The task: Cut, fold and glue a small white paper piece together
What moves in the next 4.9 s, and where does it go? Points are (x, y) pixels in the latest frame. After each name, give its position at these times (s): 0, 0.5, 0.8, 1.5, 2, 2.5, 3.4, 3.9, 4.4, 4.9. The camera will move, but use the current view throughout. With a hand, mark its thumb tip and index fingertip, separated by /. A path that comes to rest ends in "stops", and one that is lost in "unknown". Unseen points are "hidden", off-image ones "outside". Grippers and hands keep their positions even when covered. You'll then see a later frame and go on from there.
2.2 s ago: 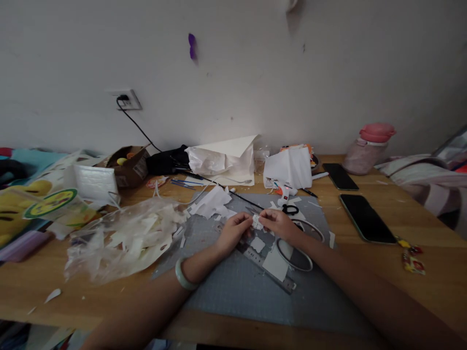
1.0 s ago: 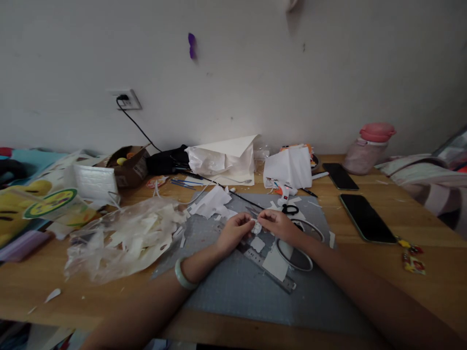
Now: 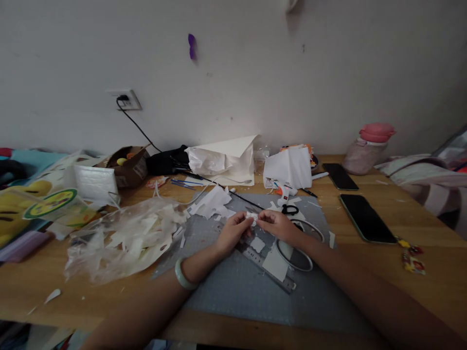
small white paper piece: (252, 219) (252, 221) (252, 222) (252, 223) (252, 224) (252, 222) (254, 219) (252, 216) (247, 212) (243, 211)
white hot glue gun: (287, 192) (287, 192) (287, 192) (287, 192) (287, 192) (287, 192) (288, 187) (301, 180) (281, 194) (277, 200)
left hand: (255, 218)/(252, 224) (257, 221)/(255, 228) (256, 222)/(254, 228) (256, 224)/(254, 229) (257, 226)/(254, 232) (256, 222)/(253, 230) (256, 219)/(255, 229) (256, 217)/(255, 225) (249, 213)/(247, 219) (244, 211)/(243, 218)
right hand: (255, 223)/(258, 224) (255, 221)/(258, 223) (256, 219)/(258, 222) (255, 222)/(257, 224) (255, 226)/(260, 227) (256, 216)/(258, 221) (281, 194)/(286, 201) (289, 187)/(291, 188) (273, 201)/(278, 204) (276, 207)/(276, 205)

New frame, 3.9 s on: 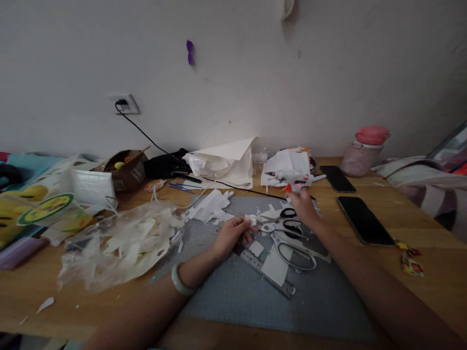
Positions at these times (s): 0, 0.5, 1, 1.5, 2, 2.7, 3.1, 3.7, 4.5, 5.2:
small white paper piece: (251, 220) (246, 216) (241, 214) stops
white hot glue gun: (299, 183) (280, 197) (276, 203) stops
left hand: (255, 220)/(254, 228) (248, 216)/(245, 223) (242, 215)/(241, 222) stops
right hand: (287, 190)/(290, 191) (271, 204)/(277, 207) (274, 210)/(275, 209) (273, 208)/(275, 205) (274, 207)/(275, 205) stops

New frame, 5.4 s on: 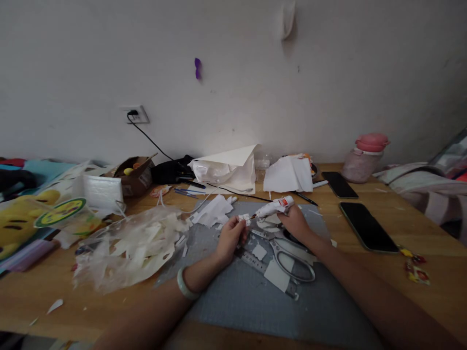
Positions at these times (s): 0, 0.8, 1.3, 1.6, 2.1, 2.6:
white hot glue gun: (277, 206) (276, 205) (276, 205) (276, 205) (284, 198) (292, 186)
right hand: (279, 212)/(275, 208) (279, 212)/(274, 208) (279, 211)/(275, 207) (280, 212)/(276, 209) (279, 207)/(281, 206) (285, 196)/(287, 192)

